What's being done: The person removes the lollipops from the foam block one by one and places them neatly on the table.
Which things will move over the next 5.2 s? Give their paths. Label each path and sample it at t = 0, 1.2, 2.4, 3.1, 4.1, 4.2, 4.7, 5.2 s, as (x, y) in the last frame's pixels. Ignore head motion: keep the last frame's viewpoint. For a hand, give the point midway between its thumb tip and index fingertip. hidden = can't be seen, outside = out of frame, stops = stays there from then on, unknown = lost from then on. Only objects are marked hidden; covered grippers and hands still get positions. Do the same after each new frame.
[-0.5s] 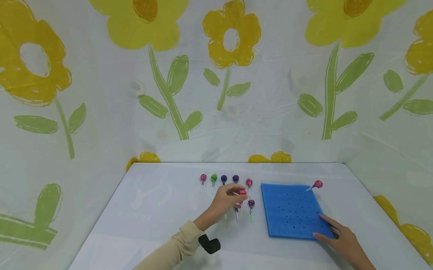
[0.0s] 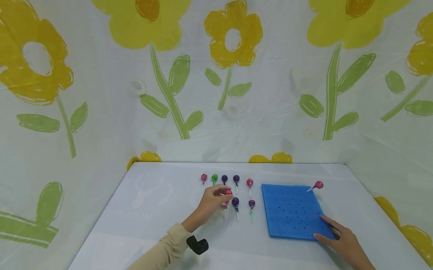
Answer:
pink-red wrapped lollipop: (229, 194) (213, 196) (211, 200) stops
left hand: (231, 194) (215, 196) (211, 200) (211, 198) (238, 191) (243, 191) (264, 189) (281, 186)

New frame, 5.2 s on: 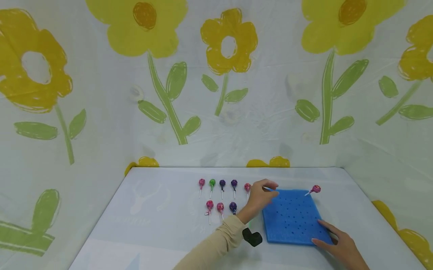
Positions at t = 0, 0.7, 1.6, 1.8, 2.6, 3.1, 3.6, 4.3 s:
pink wrapped lollipop: (315, 190) (315, 190) (315, 190) (316, 189) (312, 180) (306, 178) (294, 183) (274, 186)
left hand: (278, 190) (295, 188) (312, 187) (317, 187) (314, 180) (308, 177) (295, 181) (275, 184)

